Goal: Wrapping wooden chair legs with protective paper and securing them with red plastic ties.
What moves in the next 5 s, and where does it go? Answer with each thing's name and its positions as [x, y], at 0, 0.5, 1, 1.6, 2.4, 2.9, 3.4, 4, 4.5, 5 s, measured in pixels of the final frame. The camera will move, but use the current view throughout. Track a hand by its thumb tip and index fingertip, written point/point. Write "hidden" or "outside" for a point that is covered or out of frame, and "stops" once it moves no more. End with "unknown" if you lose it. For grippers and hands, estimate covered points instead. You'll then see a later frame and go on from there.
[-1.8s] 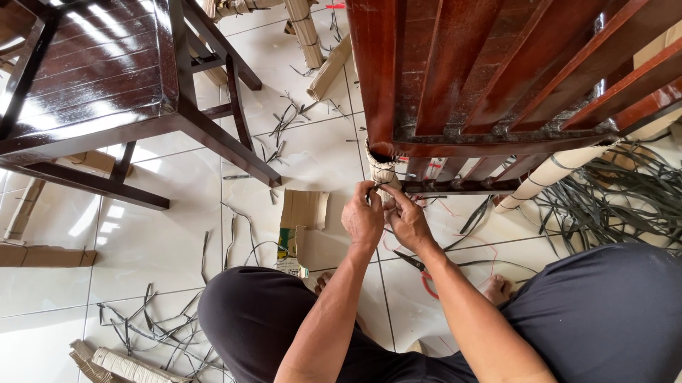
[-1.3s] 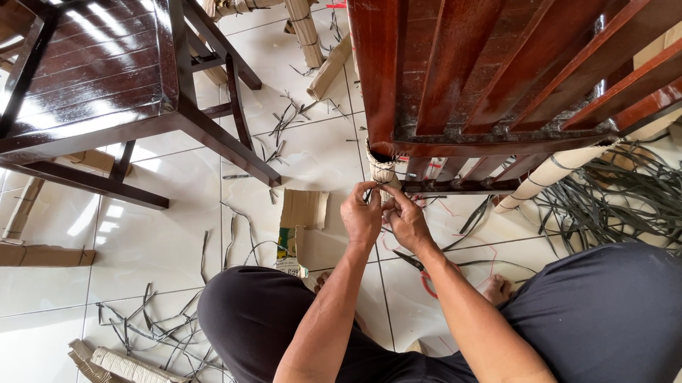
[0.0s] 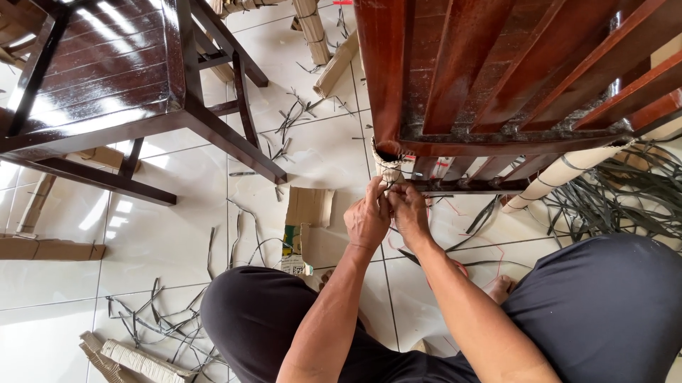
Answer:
red-handled scissors: [417, 262] [417, 262] [417, 262] [417, 262] [429, 268] [436, 264] [442, 272] [422, 230] [416, 223] [413, 231]
black plastic tie strip: [387, 188] [385, 189] [386, 187] [388, 184] [391, 216] [405, 217] [388, 220] [376, 221] [378, 221] [363, 230]
left hand: [382, 196]/[383, 179] [380, 195]/[376, 175] [381, 196]/[383, 178] [374, 186]/[371, 191] [400, 186]/[406, 189] [405, 179]/[411, 187] [390, 186]/[392, 199] [380, 190]/[378, 200] [382, 193]/[379, 201] [367, 203]/[370, 211]
right hand: [389, 193]/[389, 189] [397, 186]/[394, 186] [390, 184]/[390, 186] [415, 183]/[415, 186] [428, 273]/[436, 262] [440, 276]/[435, 258] [435, 277]/[427, 263] [418, 236]/[410, 222] [398, 220]/[394, 202] [401, 230]/[399, 221]

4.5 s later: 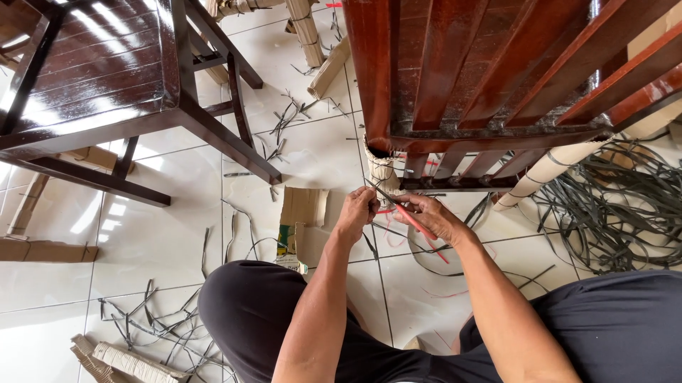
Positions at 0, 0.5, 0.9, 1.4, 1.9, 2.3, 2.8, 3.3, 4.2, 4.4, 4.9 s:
reddish wooden chair with wrapped legs: [485, 94] [485, 94] [485, 94] [478, 88] [454, 78] [458, 63] [476, 51] [458, 53] [431, 93] [431, 92] [436, 75]
red-handled scissors: [407, 216] [405, 227] [427, 267] stops
black plastic tie strip: [372, 218] [357, 228] [368, 230] [394, 235] [394, 235] [394, 235] [394, 235] [394, 235] hidden hidden hidden
left hand: [375, 191]/[373, 199] [361, 202]/[364, 210] [373, 190]/[351, 167] [382, 127]/[372, 100] [341, 107]/[337, 94] [350, 113]/[344, 104] [339, 83]/[323, 76] [318, 62]/[299, 52] [382, 212]/[368, 193] [402, 230]/[385, 216] [367, 202]/[364, 194]
right hand: [391, 217]/[387, 199] [394, 228]/[392, 219] [431, 263]/[428, 253] [572, 149]/[600, 126] [559, 107]/[559, 103] [543, 131]/[546, 130] [493, 185]/[518, 136] [450, 235]/[450, 153] outside [680, 132]/[647, 124] outside/[646, 119]

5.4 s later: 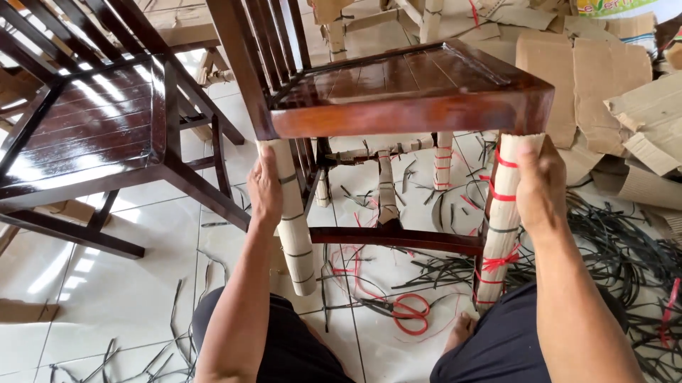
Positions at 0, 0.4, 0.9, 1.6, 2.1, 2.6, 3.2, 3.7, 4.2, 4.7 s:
reddish wooden chair with wrapped legs: [378, 96] [376, 80] [389, 66] [393, 48] [389, 55] [402, 54] [419, 50] [429, 42] [442, 50] [434, 54]
left hand: [264, 154]/[278, 174] [296, 152]/[274, 154] [303, 141]/[286, 132] [312, 123]/[295, 116] [297, 139]/[294, 153] [312, 153]/[307, 156] [331, 156]/[316, 155] [347, 143]/[331, 144] [368, 151]/[352, 151] [372, 151]/[350, 157]
right hand: [531, 141]/[507, 143] [481, 143]/[498, 133] [483, 138]/[508, 122] [489, 102]/[511, 88] [506, 141]/[529, 122] [499, 193]/[521, 183] [520, 189]/[545, 170] [553, 175]/[586, 151] [572, 165]/[604, 140] [560, 174]/[617, 145]

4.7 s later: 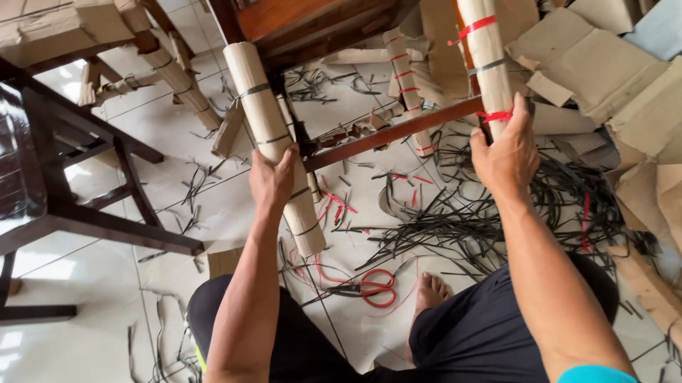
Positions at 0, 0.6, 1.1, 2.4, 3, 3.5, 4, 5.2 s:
reddish wooden chair with wrapped legs: [330, 30] [329, 29] [327, 26] [328, 34] [331, 37] [329, 38] [334, 39] [319, 90]
left hand: [295, 145]/[275, 156] [275, 153]/[273, 151] [292, 150]/[260, 144] [294, 178]/[271, 173] [310, 208]/[285, 194] [300, 204]/[289, 191] [295, 212]/[284, 204] [308, 206]/[305, 209]
right hand: [477, 130]/[518, 93] [483, 143]/[523, 110] [484, 142]/[522, 109] [479, 149]/[520, 113] [483, 151]/[519, 117] [482, 149]/[524, 112] [482, 147]/[523, 111] [280, 225]/[288, 215]

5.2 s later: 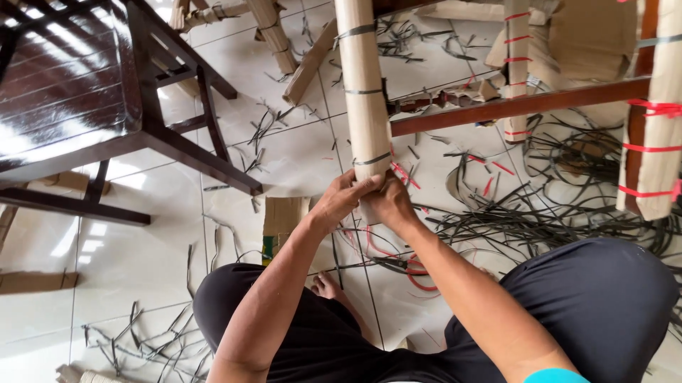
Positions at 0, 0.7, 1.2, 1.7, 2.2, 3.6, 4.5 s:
black plastic tie strip: hidden hidden [390, 235] [391, 235] [401, 215] [399, 201] [397, 197]
left hand: [389, 176]/[381, 177] [383, 220]/[372, 190] [354, 245]/[348, 210] [369, 221]/[369, 220] [350, 189]/[357, 187] [361, 184]/[370, 184] [366, 186]/[374, 183]
right hand: [351, 188]/[360, 179] [403, 175]/[391, 194] [393, 238]/[386, 236] [390, 225]/[386, 220] [398, 202]/[392, 203] [399, 204]/[396, 213] [395, 203]/[393, 211]

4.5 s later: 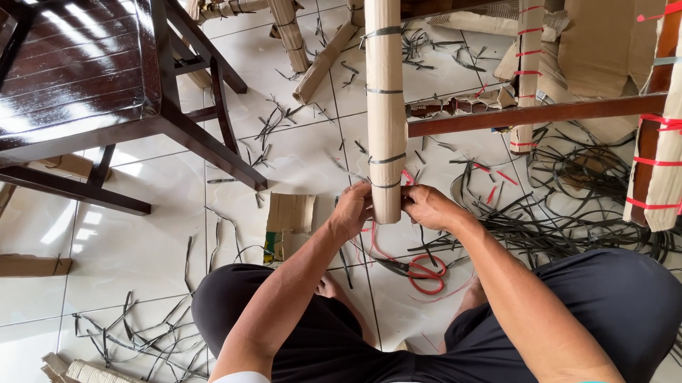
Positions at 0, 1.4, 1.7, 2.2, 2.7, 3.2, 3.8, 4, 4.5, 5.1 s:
black plastic tie strip: [403, 198] [397, 186] [398, 185] [392, 198] [387, 199] [390, 197] [384, 199] [382, 200] [390, 206] [384, 199]
left hand: [372, 187]/[380, 184] [387, 187]/[393, 184] [386, 202]/[393, 192] [389, 186]/[391, 207] [378, 206]/[381, 184] [391, 206]/[391, 191] [383, 183]/[381, 190] [378, 182]/[378, 189] [393, 213]/[386, 216] [356, 206]/[358, 217]
right hand: [403, 203]/[400, 211] [398, 198]/[398, 195] [394, 197]/[399, 200] [395, 202]/[395, 181] [391, 198]/[392, 204] [396, 190]/[395, 202] [390, 202]/[385, 190] [390, 202]/[387, 198] [390, 197]/[390, 201] [430, 187]/[433, 200]

